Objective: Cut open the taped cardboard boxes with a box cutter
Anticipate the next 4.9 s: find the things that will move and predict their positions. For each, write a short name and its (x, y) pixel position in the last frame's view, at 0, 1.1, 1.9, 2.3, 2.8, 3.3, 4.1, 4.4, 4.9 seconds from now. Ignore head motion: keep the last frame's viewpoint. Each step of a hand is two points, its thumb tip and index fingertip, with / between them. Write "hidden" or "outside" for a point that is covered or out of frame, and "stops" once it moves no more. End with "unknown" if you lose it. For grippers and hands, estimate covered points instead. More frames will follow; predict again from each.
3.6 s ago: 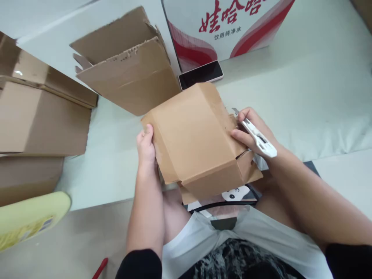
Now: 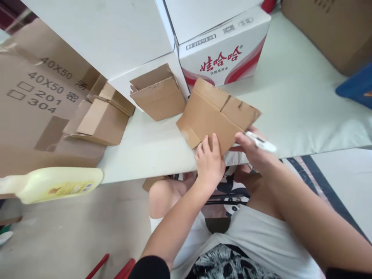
white box cutter: (262, 143) (278, 47) (92, 141) (131, 146) (186, 151) (182, 155) (195, 142) (187, 140) (200, 136)
light brown cardboard box with loose flaps: (216, 118) (269, 59) stops
small taped cardboard box: (100, 122) (100, 122) (108, 126) (142, 128) (174, 145) (178, 149) (169, 137) (182, 143) (202, 153)
left hand: (219, 156)/(216, 136) (205, 151)/(206, 156) (151, 141)/(152, 151) (69, 186)/(94, 188) (134, 135)/(132, 129) (140, 124)/(142, 121) unknown
right hand: (230, 133)/(231, 134) (252, 61)/(245, 55) (92, 136)/(85, 135) (124, 141)/(126, 141) (175, 149)/(180, 145) (170, 164)/(179, 152) (180, 140)/(190, 132) (172, 138)/(188, 126) (184, 123)/(196, 123)

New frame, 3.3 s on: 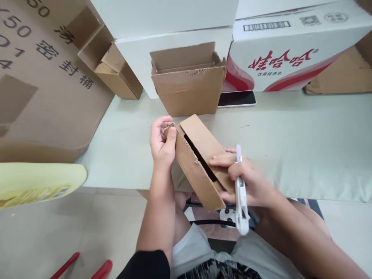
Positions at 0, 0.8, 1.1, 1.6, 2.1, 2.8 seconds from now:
white box cutter: (241, 192) (259, 174) (284, 188) (293, 178) (303, 200) (294, 201)
small taped cardboard box: (202, 161) (193, 144) (220, 160) (230, 171) (231, 169) (233, 169)
right hand: (216, 200)/(231, 183) (233, 164)/(245, 154) (248, 173)/(275, 158) (261, 149)/(273, 150) (248, 170)/(248, 169) (256, 181)/(264, 192)

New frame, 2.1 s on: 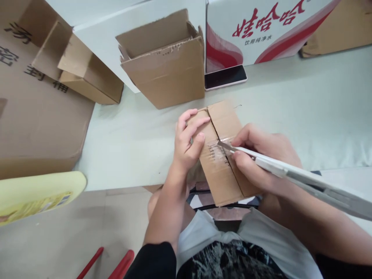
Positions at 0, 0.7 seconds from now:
white box cutter: (294, 175) (283, 177)
left hand: (205, 136)/(208, 120) (205, 129)/(198, 112)
right hand: (235, 152)/(236, 151) (244, 163)/(252, 173)

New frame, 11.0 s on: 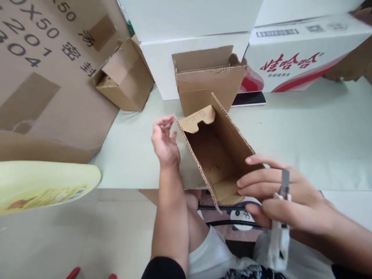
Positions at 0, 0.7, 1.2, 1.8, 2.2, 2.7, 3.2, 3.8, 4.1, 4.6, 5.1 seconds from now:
white box cutter: (281, 229) (297, 206) (295, 210) (297, 209) (301, 210) (306, 205) (306, 201) (304, 199) (303, 200) (299, 204) (300, 202)
brown cardboard box with notched tabs: (216, 155) (224, 166) (227, 166) (229, 164) (231, 164) (228, 173) (228, 175) (223, 175) (221, 168) (225, 162) (229, 161)
left hand: (149, 125)/(167, 122) (161, 152)/(182, 162) (175, 144)/(194, 148) (187, 139)/(196, 143) (161, 131)/(181, 148) (163, 139)/(157, 164) (186, 149)/(176, 160) (189, 163)/(183, 138) (172, 136)/(169, 136) (157, 125)/(175, 129) (175, 133)/(186, 145)
right hand: (243, 198)/(259, 213) (259, 178)/(279, 194) (257, 180)/(280, 197) (258, 178)/(282, 196) (261, 181)/(286, 199) (263, 176)/(290, 192) (264, 173)/(290, 189) (262, 171)/(287, 186) (262, 171)/(289, 188) (259, 174)/(290, 193) (259, 174)/(289, 191)

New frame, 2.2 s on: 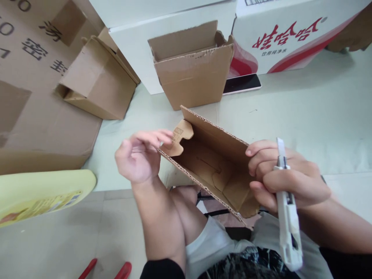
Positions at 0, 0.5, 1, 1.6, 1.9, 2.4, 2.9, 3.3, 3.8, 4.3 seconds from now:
white box cutter: (287, 211) (292, 206) (293, 201) (290, 199) (290, 199) (287, 203) (288, 201) (286, 199) stops
brown cardboard box with notched tabs: (210, 167) (206, 176) (208, 178) (208, 175) (205, 169) (207, 162) (212, 160) stops
left hand: (130, 136)/(161, 150) (138, 143)/(139, 169) (166, 151)/(158, 163) (176, 162)/(169, 137) (154, 137)/(153, 137) (134, 128)/(157, 128) (152, 135)/(171, 145) (151, 143)/(171, 156) (157, 146)/(178, 153) (153, 144)/(180, 148)
right hand: (247, 179)/(272, 199) (250, 173)/(276, 192) (251, 171)/(276, 188) (248, 168)/(273, 185) (249, 168)/(276, 186) (247, 172)/(277, 191) (247, 171)/(277, 189) (247, 170)/(276, 187) stops

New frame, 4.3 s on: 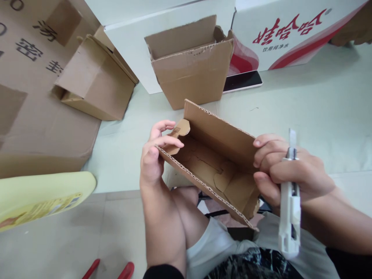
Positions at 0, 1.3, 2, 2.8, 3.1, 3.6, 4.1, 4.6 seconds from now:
left hand: (150, 145)/(180, 149) (164, 148)/(179, 147) (166, 147)/(180, 146) (164, 145)/(179, 145) stops
right hand: (248, 170)/(279, 188) (251, 168)/(273, 186) (253, 167)/(276, 184) (252, 168)/(278, 182) (250, 167)/(278, 182) (251, 167)/(277, 181) (251, 166)/(277, 180) (248, 168)/(274, 180)

